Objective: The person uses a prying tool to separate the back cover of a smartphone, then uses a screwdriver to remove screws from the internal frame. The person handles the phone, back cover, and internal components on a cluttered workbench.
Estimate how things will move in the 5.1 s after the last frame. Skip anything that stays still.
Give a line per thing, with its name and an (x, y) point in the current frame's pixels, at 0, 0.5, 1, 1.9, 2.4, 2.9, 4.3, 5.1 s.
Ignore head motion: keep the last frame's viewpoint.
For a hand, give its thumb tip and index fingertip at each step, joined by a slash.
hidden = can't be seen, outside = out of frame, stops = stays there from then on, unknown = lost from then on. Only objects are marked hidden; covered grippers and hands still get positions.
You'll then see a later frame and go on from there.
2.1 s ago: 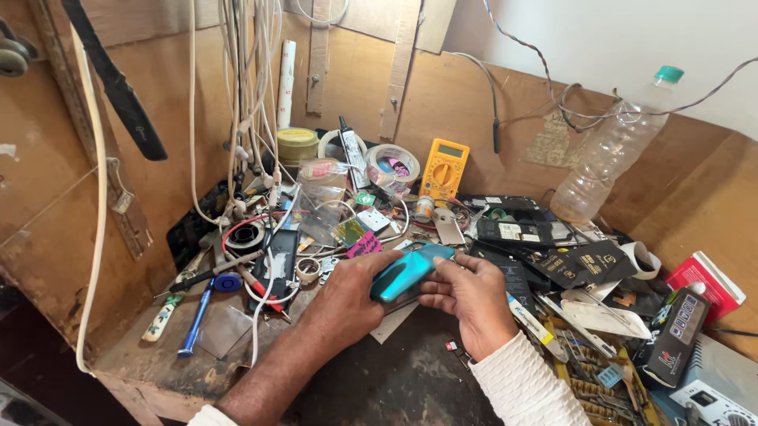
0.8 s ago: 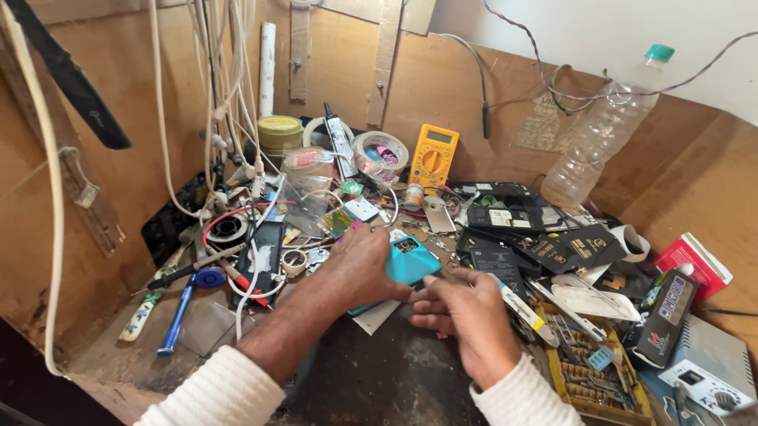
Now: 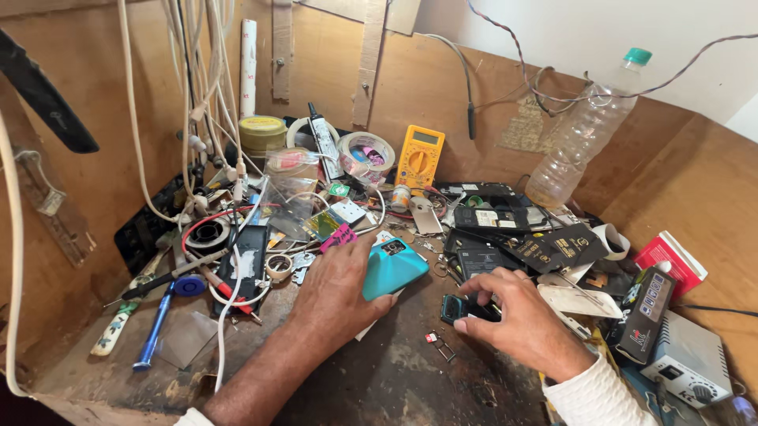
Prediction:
teal phone back cover: (386, 271) (388, 270) (387, 258) (365, 231) (357, 228) (350, 230) (341, 234) (341, 234)
left hand: (389, 301)/(373, 231) (391, 297)/(375, 230) (391, 270)/(376, 241) (358, 227)/(350, 214) (348, 230)/(348, 199) (348, 231)/(343, 203) (451, 334)/(453, 281) (450, 324)/(448, 278)
right hand: (459, 326)/(464, 293) (456, 325)/(464, 298) (455, 322)/(464, 299) (457, 326)/(465, 295) (460, 332)/(468, 298) (464, 333)/(471, 294) (473, 307)/(484, 284) (478, 310)/(491, 288)

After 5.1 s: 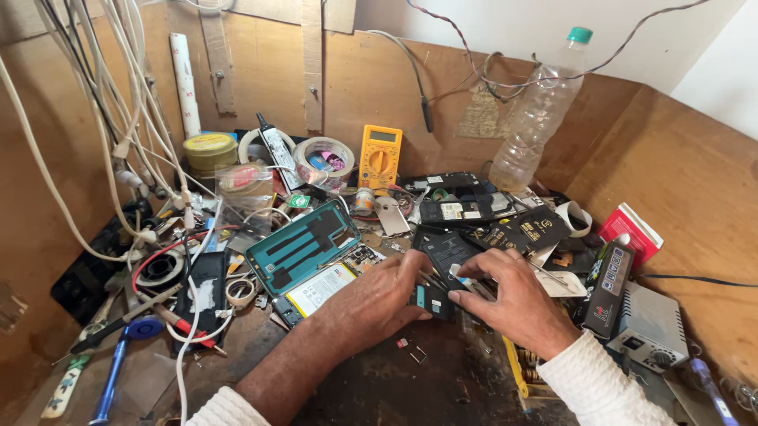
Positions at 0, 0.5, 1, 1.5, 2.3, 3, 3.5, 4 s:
black motherboard cover plate: (436, 301) (411, 292) (409, 284) (386, 267) (376, 265) (376, 269) (369, 266) (367, 267)
left hand: (427, 317)/(421, 272) (404, 310)/(398, 265) (381, 303)/(368, 240) (370, 313)/(333, 251) (369, 318)/(336, 254) stops
right hand: (455, 299)/(465, 275) (427, 320)/(430, 274) (421, 308)/(433, 268) (394, 288)/(414, 258) (381, 289)/(401, 263) (382, 287)/(402, 262) (368, 293)/(371, 255) (365, 295)/(369, 257)

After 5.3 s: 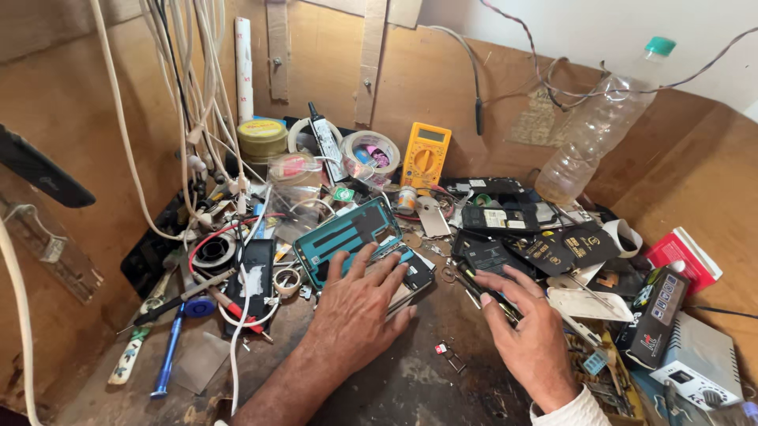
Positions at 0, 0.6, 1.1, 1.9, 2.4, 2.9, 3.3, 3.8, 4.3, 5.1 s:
brass-colored screwdriver with black cap: (489, 299) (489, 299) (477, 294) (476, 269) (499, 246) (496, 244) (454, 256) (446, 265) (446, 266) (441, 254)
right hand: (488, 299)/(481, 280) (527, 295)/(530, 288) (478, 281)/(477, 276) (477, 279)/(490, 276) (505, 233)/(518, 228) (509, 234)/(521, 216) (461, 252)/(469, 223) (454, 258)/(460, 231) (455, 259)/(461, 231) (428, 254)/(441, 235)

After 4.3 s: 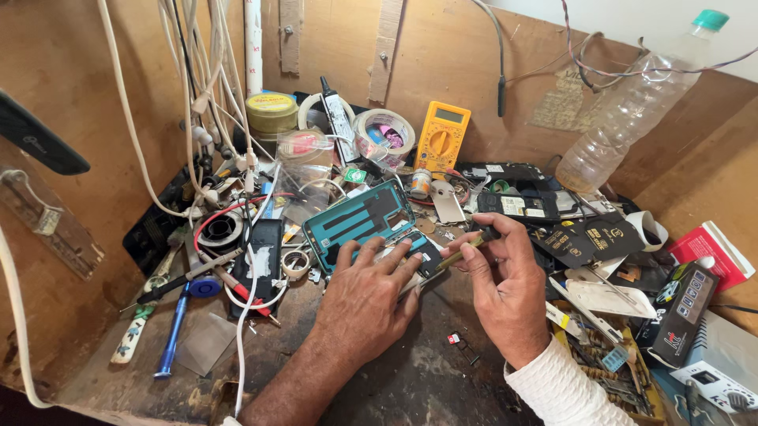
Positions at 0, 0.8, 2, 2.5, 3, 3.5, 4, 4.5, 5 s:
brass-colored screwdriver with black cap: (459, 253) (455, 241) (455, 240) (452, 239) (456, 238) (451, 237) (473, 236) (482, 244) (482, 243)
right hand: (468, 247)/(477, 218) (441, 240)/(455, 221) (434, 239)/(457, 220) (439, 254)/(445, 226) (435, 244)/(455, 224) (435, 250)/(443, 222) (461, 237)/(473, 210) (474, 242)/(486, 213) (477, 238)/(489, 213)

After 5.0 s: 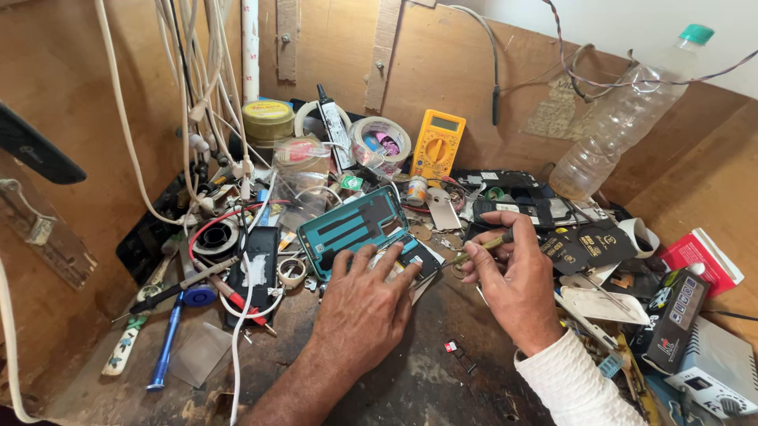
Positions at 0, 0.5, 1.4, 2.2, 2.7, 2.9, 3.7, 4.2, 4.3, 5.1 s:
brass-colored screwdriver with black cap: (477, 250) (473, 250) (461, 238) (462, 234) (460, 232) (463, 235) (461, 232) (458, 232) (459, 230) (443, 227)
left hand: (410, 293)/(414, 263) (411, 292)/(414, 263) (409, 294)/(413, 263) (408, 291)/(414, 261) (409, 293)/(415, 262) (408, 295)/(413, 263) (404, 292)/(412, 261) (404, 294)/(410, 261) (405, 293)/(410, 261) (404, 297)/(382, 238)
right hand: (473, 245)/(485, 220) (469, 245)/(480, 221) (448, 242)/(462, 220) (444, 228)/(467, 212) (446, 238)/(458, 218) (448, 239)/(461, 218) (446, 235)/(462, 219) (444, 235)/(461, 223) (439, 230)/(463, 215) (430, 232)/(439, 217)

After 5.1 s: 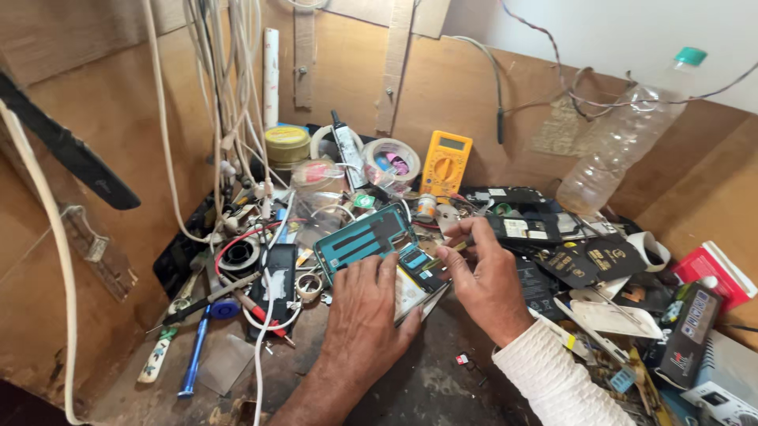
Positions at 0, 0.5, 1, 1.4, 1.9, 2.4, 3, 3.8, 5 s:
brass-colored screwdriver with black cap: (452, 243) (447, 243) (441, 235) (440, 238) (442, 235) (443, 236) (447, 237) (458, 244) (448, 227)
left hand: (415, 312)/(394, 254) (419, 311)/(389, 249) (422, 313)/(390, 249) (419, 314)/(390, 251) (420, 311)/(391, 249) (419, 313)/(396, 259) (419, 312)/(396, 261) (423, 314)/(414, 276) (423, 313)/(419, 272)
right hand: (440, 248)/(449, 233) (429, 243)/(447, 233) (427, 250)/(433, 228) (419, 243)/(441, 224) (424, 249)/(435, 229) (428, 246)/(441, 227) (422, 240)/(446, 222) (449, 239)/(458, 221) (430, 235)/(448, 214)

